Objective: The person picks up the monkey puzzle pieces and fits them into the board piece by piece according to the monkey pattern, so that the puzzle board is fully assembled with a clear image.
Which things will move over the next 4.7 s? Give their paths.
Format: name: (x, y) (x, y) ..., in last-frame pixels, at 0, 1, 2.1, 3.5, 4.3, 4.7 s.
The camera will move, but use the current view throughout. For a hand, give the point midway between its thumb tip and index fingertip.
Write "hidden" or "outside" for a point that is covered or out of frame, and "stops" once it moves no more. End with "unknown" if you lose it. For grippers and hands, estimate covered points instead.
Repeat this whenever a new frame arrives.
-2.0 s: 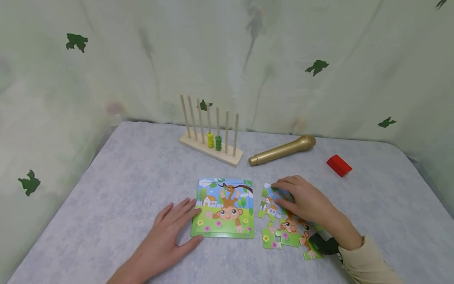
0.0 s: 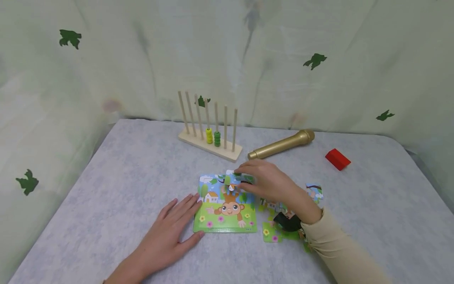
puzzle piece with cloud and tree: (233, 178) (207, 184) stops
right hand: (231, 181) (210, 190) (210, 192) (251, 187) (270, 186) (275, 188)

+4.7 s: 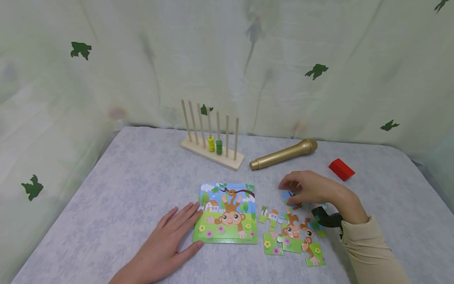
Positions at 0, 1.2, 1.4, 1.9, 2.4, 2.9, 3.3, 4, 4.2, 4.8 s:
puzzle piece with monkey tail: (291, 197) (282, 193) (281, 193) (268, 190) (259, 189) (250, 191) (243, 193) (230, 194) (227, 194) (226, 194)
right hand: (276, 197) (274, 195) (275, 194) (264, 191) (252, 190) (243, 191) (235, 192) (223, 199) stops

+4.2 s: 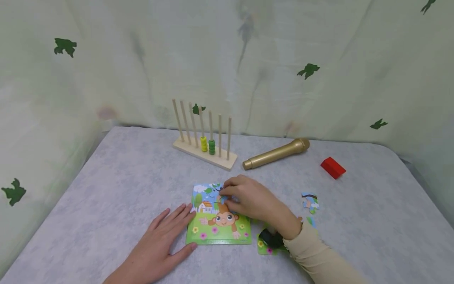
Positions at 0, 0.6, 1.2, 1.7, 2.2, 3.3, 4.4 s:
right hand: (216, 200) (214, 200) (214, 200) (214, 201) (217, 202) (264, 183) (300, 202)

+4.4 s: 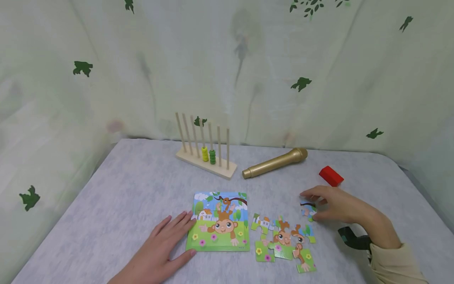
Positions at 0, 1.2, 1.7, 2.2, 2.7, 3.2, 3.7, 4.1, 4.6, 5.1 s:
puzzle piece with dark branch: (309, 209) (303, 206) (294, 202) (283, 200) (272, 194) (263, 205) (250, 206) (245, 206) (241, 204) (240, 204)
right hand: (299, 208) (295, 205) (288, 200) (276, 199) (266, 194) (256, 204) (244, 205) (238, 204) (232, 205) (231, 206)

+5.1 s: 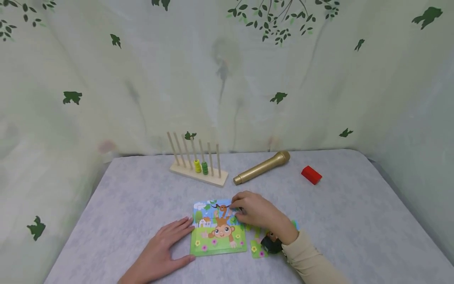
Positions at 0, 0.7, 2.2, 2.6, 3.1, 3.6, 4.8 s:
puzzle piece with house: (255, 224) (255, 224) (255, 224) (258, 223) (256, 221) (249, 223) (226, 229)
right hand: (227, 211) (225, 213) (247, 225) (248, 224) (249, 223) (241, 224) (218, 230)

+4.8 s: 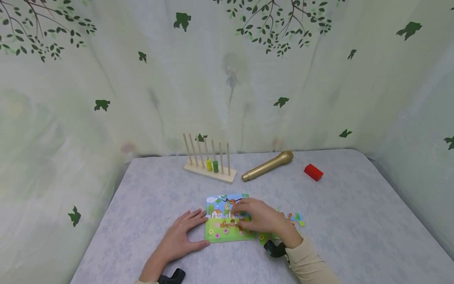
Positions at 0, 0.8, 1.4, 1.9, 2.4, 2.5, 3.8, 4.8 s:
puzzle piece with house: (236, 216) (226, 219) (220, 217) (217, 216) stops
right hand: (228, 219) (220, 221) (214, 221) stops

